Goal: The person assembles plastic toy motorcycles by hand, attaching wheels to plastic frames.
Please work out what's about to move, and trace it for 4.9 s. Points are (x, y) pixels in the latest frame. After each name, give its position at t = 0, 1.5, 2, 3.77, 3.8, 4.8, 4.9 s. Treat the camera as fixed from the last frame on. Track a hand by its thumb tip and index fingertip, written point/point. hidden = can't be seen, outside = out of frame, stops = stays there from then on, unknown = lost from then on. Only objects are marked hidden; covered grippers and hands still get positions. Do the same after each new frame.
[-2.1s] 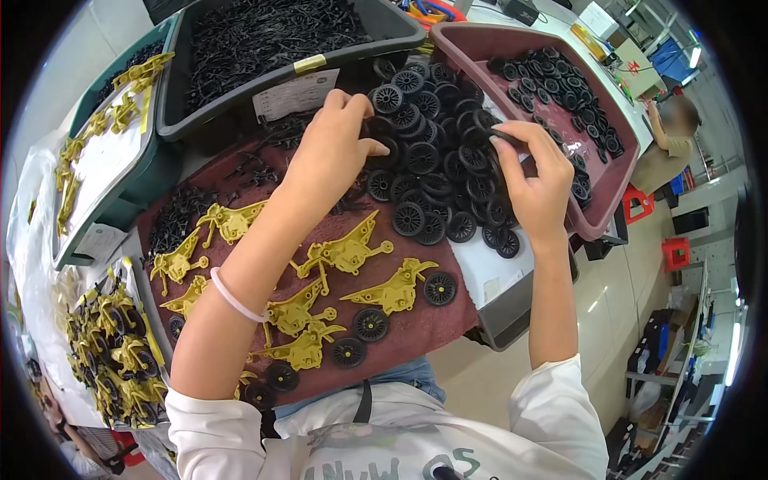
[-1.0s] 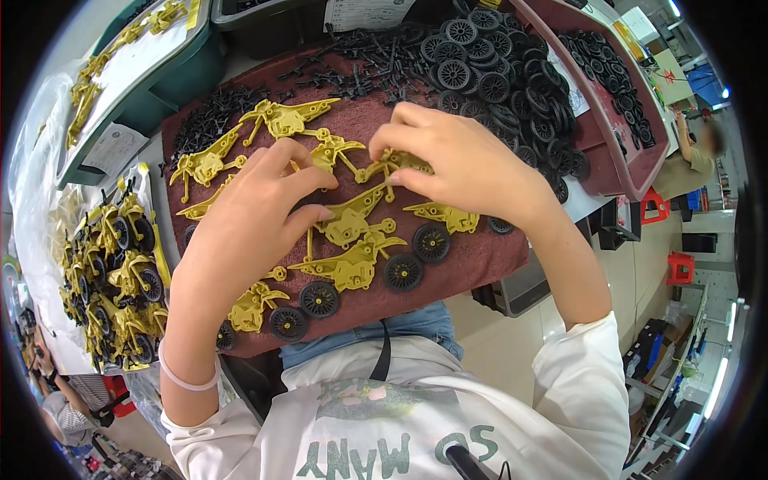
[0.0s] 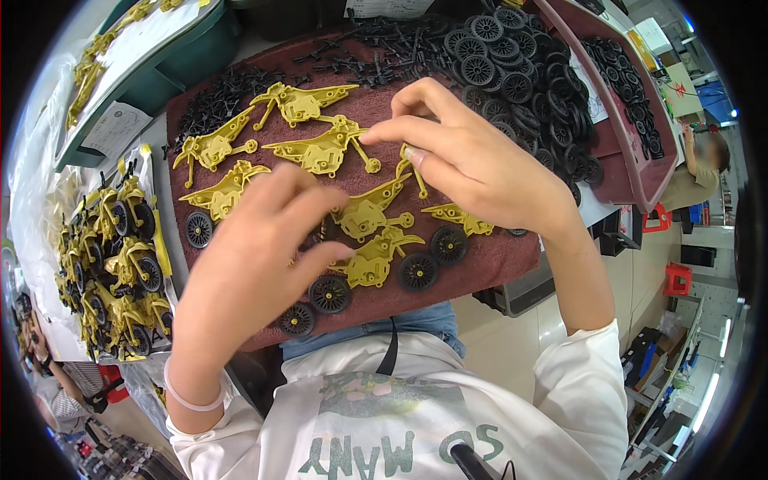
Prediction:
yellow motorcycle half shell: (410, 162) hidden hidden (438, 151) stops
black toy handlebar: hidden hidden hidden (376, 39) (381, 35) (310, 209) (306, 212)
small black kickstand: hidden hidden hidden (227, 94) (227, 94) (243, 237) (235, 236)
left hand: (333, 251)/(335, 200) (303, 203)/(294, 165) (288, 211)/(298, 176) (227, 95)/(223, 83) (225, 92)/(221, 81) (233, 247)/(239, 232) (225, 248)/(230, 231)
right hand: (413, 155)/(382, 140) (374, 177)/(366, 153) (377, 177)/(369, 152) (392, 39)/(393, 30) (397, 35)/(396, 25) (331, 197)/(313, 195) (328, 201)/(310, 199)

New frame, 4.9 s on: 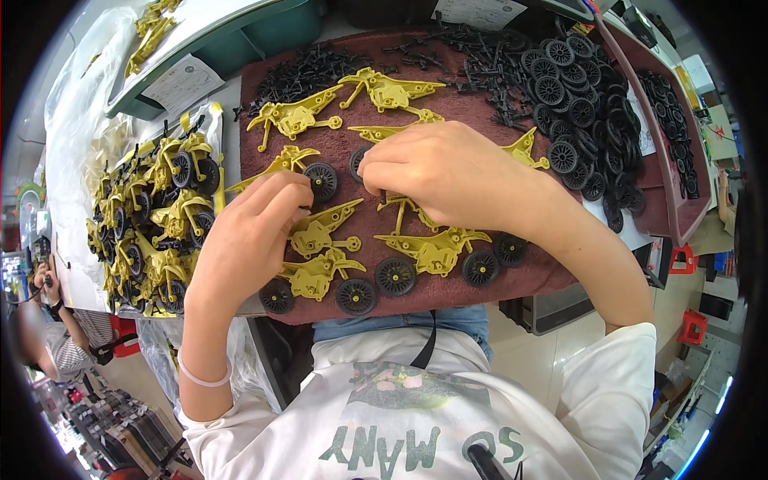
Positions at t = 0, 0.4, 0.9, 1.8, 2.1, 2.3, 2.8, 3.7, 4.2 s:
yellow motorcycle frame with wheels: (434, 251) (434, 251) (434, 251) (434, 251) (434, 251) (434, 251) (434, 251) (424, 265) (426, 262)
black toy handlebar: (383, 196) (481, 165) (461, 275) (457, 342) (464, 343) (492, 331) (529, 302) (435, 237) (434, 231)
small black kickstand: (305, 208) (353, 273) (415, 351) (429, 342) (442, 346) (441, 354) (423, 295) hidden hidden
left hand: (291, 218)/(301, 201) (277, 256)/(269, 244) (415, 358)/(402, 347) (430, 349)/(427, 340) (441, 350)/(438, 338) (436, 338)/(433, 330) (423, 297)/(414, 307) (427, 295)/(421, 315) (443, 298)/(427, 321)
right hand: (405, 189)/(389, 183) (487, 181)/(473, 162) (470, 274)/(461, 263) (444, 348)/(442, 330) (458, 340)/(450, 332) (475, 332)/(474, 321) (503, 319)/(514, 297) (443, 234)/(451, 213) (452, 225)/(435, 201)

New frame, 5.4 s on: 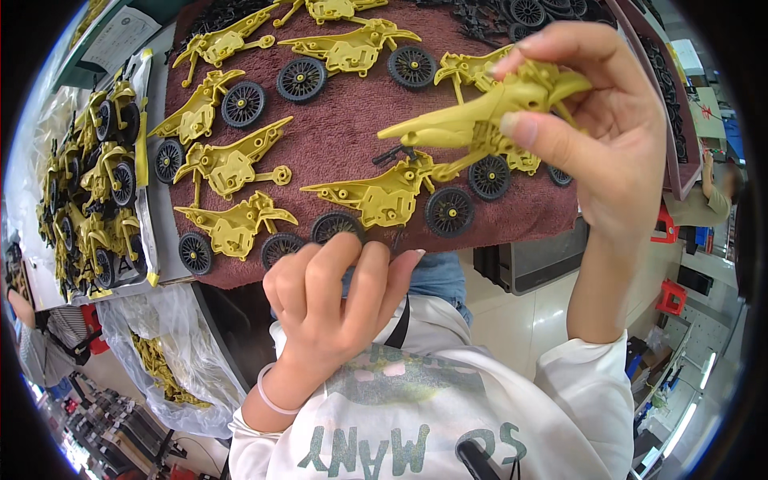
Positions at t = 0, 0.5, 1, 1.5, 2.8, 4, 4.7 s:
yellow motorcycle frame with wheels: (384, 198) (384, 198) (384, 198) (383, 208) (386, 211) (382, 267) (399, 252)
yellow motorcycle half shell: (492, 118) (406, 169) (378, 193) (382, 197) (386, 203) (381, 272) (401, 253)
black toy handlebar: (392, 155) (392, 155) (392, 155) (387, 152) (405, 154) (466, 251) (469, 229)
small black kickstand: hidden hidden (402, 240) (398, 246) (399, 250) hidden (364, 300)
left hand: (389, 252)/(374, 242) (392, 242)/(376, 272) (399, 276)/(361, 265) (356, 241)/(356, 178) (355, 248)/(360, 183) (392, 324)/(348, 236) (369, 373)/(312, 188)
right hand: (521, 123)/(528, 43) (443, 189)/(456, 128) (412, 201)/(411, 153) (403, 210)/(405, 164) (412, 215)/(434, 184) (429, 299)/(479, 167) (409, 309)/(404, 232)

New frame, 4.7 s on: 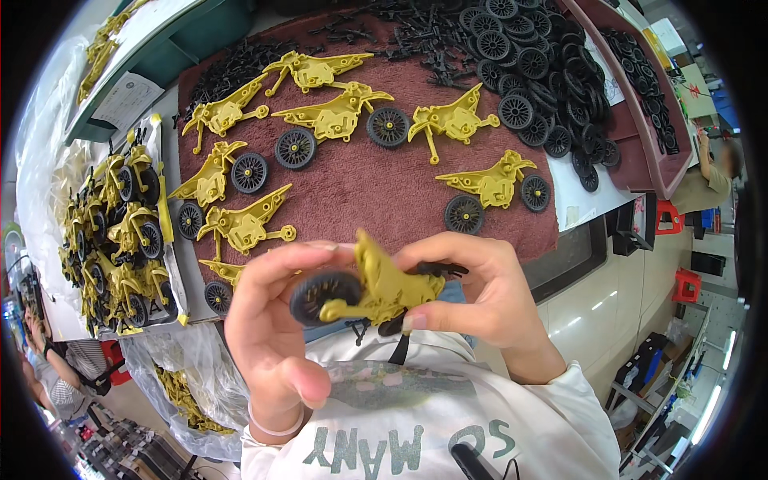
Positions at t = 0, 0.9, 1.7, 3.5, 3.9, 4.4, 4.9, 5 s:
yellow motorcycle frame with wheels: (384, 292) (436, 294) (84, 295) hidden hidden hidden hidden hidden
yellow motorcycle half shell: (386, 292) (435, 295) (84, 295) hidden hidden hidden hidden hidden
black toy handlebar: hidden hidden hidden hidden hidden (419, 43) (459, 44) (479, 91)
left hand: (355, 382)/(310, 251) (378, 323)/(372, 292) (69, 295)/(63, 299) (291, 284)/(269, 226) (229, 79)/(223, 69) (233, 53)/(214, 54) (220, 90)/(208, 94) (239, 195)/(238, 184)
right hand: (400, 335)/(391, 273) (404, 303)/(402, 277) (406, 261)/(399, 222) (534, 157)/(529, 124) (556, 91)/(549, 51) (439, 46)/(421, 32) (472, 56)/(440, 39) (486, 114)/(453, 85)

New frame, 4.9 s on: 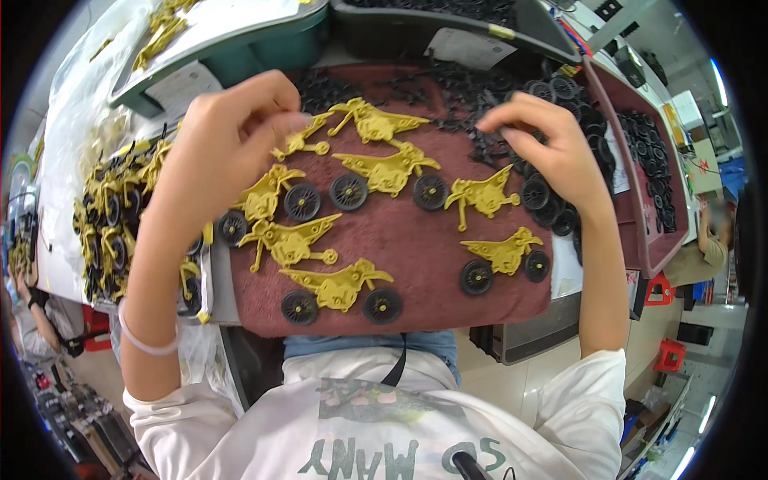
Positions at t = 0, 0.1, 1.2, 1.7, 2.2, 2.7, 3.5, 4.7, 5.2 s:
yellow motorcycle half shell: (290, 242) (290, 242) (290, 242) (290, 242) (290, 242) (290, 242) (290, 242) (246, 268) (316, 165)
black toy handlebar: (502, 130) (511, 179) (379, 278) (373, 285) (378, 236) (365, 255) (363, 248) hidden (356, 247)
small black kickstand: hidden hidden hidden (330, 307) (331, 299) (346, 311) hidden hidden hidden
left hand: (299, 122)/(285, 121) (307, 227)/(309, 218) (349, 339)/(337, 337) (331, 312)/(316, 317) (326, 309)/(313, 323) (342, 320)/(330, 339) (349, 313)/(334, 330) (363, 340)/(341, 303) (350, 327)/(344, 299)
right hand: (510, 143)/(488, 122) (511, 198)/(492, 170) (384, 289)/(371, 274) (380, 294)/(367, 279) (379, 254)/(365, 236) (372, 271)/(374, 253) (372, 258)/(382, 251) (292, 268)/(284, 254) (372, 231)/(339, 188)

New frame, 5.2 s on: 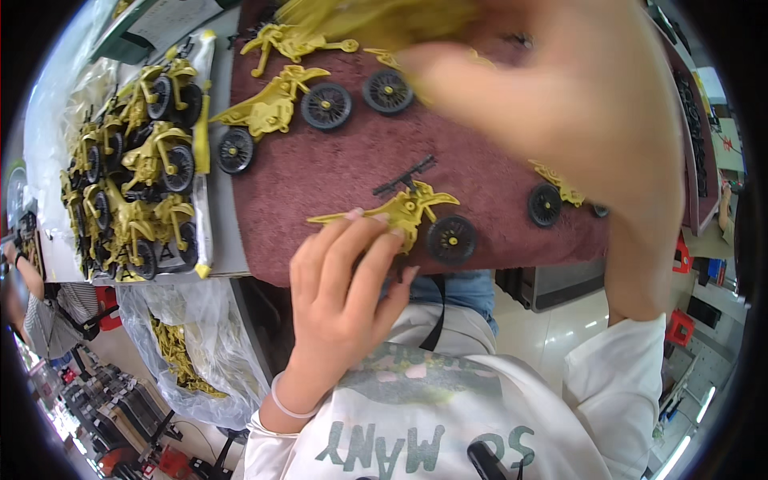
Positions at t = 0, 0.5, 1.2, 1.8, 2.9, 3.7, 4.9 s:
yellow motorcycle frame with wheels: (394, 216) (403, 206) (387, 221) (389, 223) (396, 244) (428, 286) (478, 321)
yellow motorcycle half shell: (378, 18) (541, 144) (411, 198) (390, 214) (396, 241) (427, 287) (477, 325)
black toy handlebar: (404, 176) (404, 176) (404, 176) (396, 168) (430, 198) (496, 274) hidden
small black kickstand: hidden hidden (414, 255) (412, 258) hidden (392, 324) (405, 341)
left hand: (393, 270)/(391, 233) (418, 266)/(426, 239) (390, 314)/(325, 259) (369, 256)/(357, 195) (385, 276)/(345, 223) (428, 313)/(375, 215) (394, 318)/(423, 309)
right hand: (456, 127)/(412, 56) (554, 160)/(590, 121) (456, 216)/(462, 178) (420, 233)/(409, 185) (418, 260)/(444, 143) (443, 326)/(423, 261) (432, 336)/(452, 298)

